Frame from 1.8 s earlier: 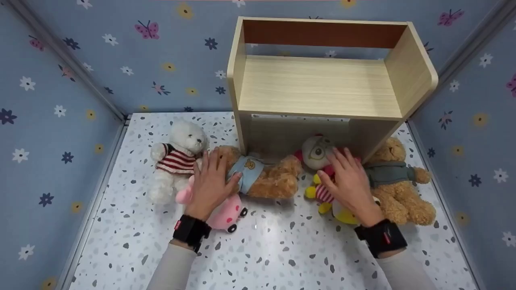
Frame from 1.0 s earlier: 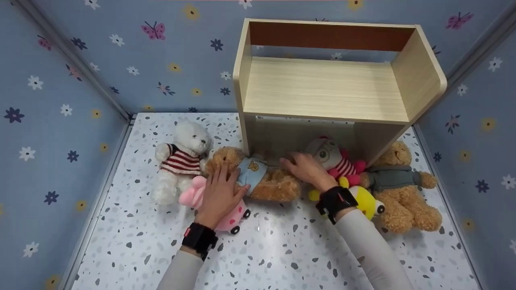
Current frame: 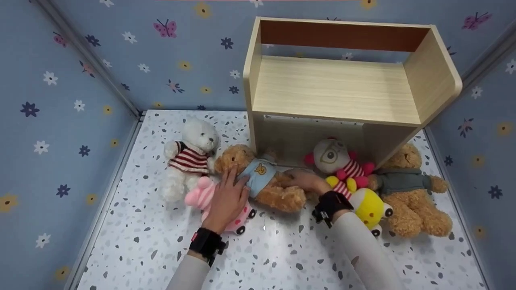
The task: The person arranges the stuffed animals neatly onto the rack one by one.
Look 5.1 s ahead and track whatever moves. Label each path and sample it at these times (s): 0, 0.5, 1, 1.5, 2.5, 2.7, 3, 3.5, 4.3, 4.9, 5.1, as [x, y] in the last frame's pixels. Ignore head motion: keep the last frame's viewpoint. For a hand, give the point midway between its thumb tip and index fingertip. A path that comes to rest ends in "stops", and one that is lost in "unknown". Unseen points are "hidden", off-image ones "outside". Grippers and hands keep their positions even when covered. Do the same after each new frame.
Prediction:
brown teddy bear in light blue shirt: [262, 177] [272, 183] [300, 173] [298, 162] [292, 151] [291, 145] [291, 137] [282, 135] [283, 135] [285, 149] [285, 149]
left hand: [244, 177] [244, 177] [248, 173] [278, 167] [278, 155] [272, 149] [275, 156] [280, 167] [282, 169] [257, 145] [246, 134]
right hand: [274, 178] [289, 183] [313, 177] [307, 174] [290, 152] [290, 145] [296, 134] [288, 118] [295, 132] [384, 141] [417, 137]

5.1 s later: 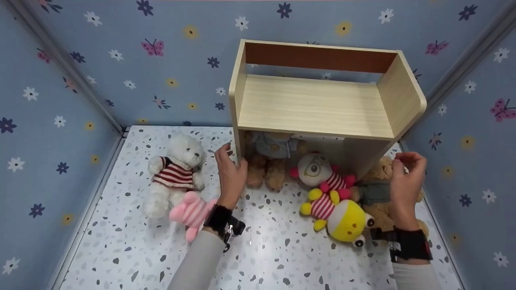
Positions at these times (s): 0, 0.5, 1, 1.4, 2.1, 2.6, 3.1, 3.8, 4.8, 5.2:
light wooden rack: [315, 110] [315, 111] [309, 112] [295, 114] stops
red striped plush with glasses: [323, 175] [323, 175] [323, 175] [323, 175] [323, 175] [307, 177] [290, 202] stops
left hand: [232, 149] [235, 137] [229, 145] [216, 153] [215, 164] [219, 177] [237, 186] [239, 190] stops
right hand: [392, 150] [376, 146] [368, 151] [355, 149] [316, 173] [298, 172] [280, 195] [359, 171] [385, 185] [381, 179]

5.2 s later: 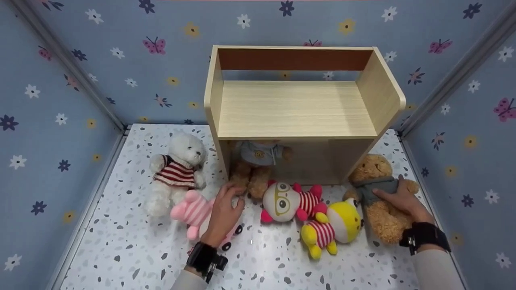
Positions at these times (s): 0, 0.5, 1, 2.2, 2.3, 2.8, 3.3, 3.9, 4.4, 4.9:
brown teddy bear in dark green sweater: [381, 196] [392, 199] [411, 198] [335, 203] [329, 204] [313, 189] [303, 183] [301, 180] [313, 170] [309, 160]
left hand: [238, 190] [239, 190] [238, 188] [267, 184] [273, 189] [284, 177] [281, 173] [283, 170] [269, 173] [261, 178]
right hand: [383, 178] [397, 180] [421, 182] [342, 184] [336, 183] [322, 171] [319, 164] [303, 165] [318, 153] [318, 144]

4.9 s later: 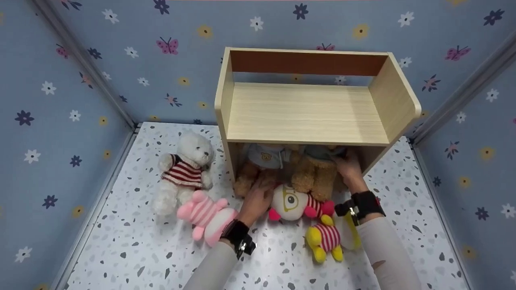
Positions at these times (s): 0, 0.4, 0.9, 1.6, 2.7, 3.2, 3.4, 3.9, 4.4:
brown teddy bear in dark green sweater: [318, 165] [306, 163] [304, 163] stops
left hand: [268, 181] [266, 176] [272, 176] [272, 177] [268, 170] [250, 169] [236, 165] [197, 157] [167, 150]
right hand: [327, 149] [315, 141] unknown

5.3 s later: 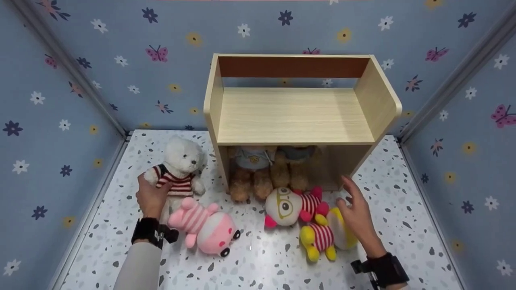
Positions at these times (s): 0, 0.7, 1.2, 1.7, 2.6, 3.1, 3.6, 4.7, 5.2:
white teddy bear in striped sweater: [175, 179] [147, 167] [156, 166] [166, 170] [243, 198] [268, 201] [287, 197] [316, 187] [321, 177]
left hand: [154, 174] [126, 164] [135, 158] [154, 164] [223, 187] [248, 189] [270, 186] [291, 182] [290, 178]
right hand: [334, 184] [332, 181] [329, 183] [329, 182] [306, 190] [294, 190] [294, 182] [325, 172] [335, 164]

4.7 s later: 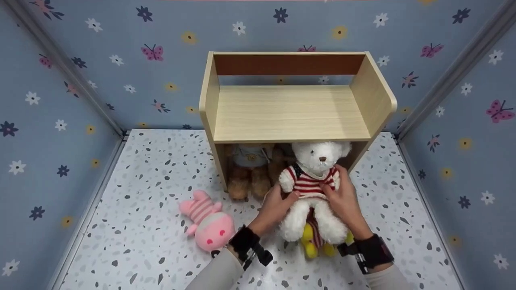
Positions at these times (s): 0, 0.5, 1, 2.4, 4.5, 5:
white teddy bear in striped sweater: [313, 184] [318, 174] [316, 163] [320, 162] [311, 158] [315, 159]
left hand: [288, 179] [287, 176] [284, 181] [280, 175] [274, 143] [275, 142]
right hand: [321, 169] [332, 160] [330, 148] [297, 159] [310, 146] [300, 165]

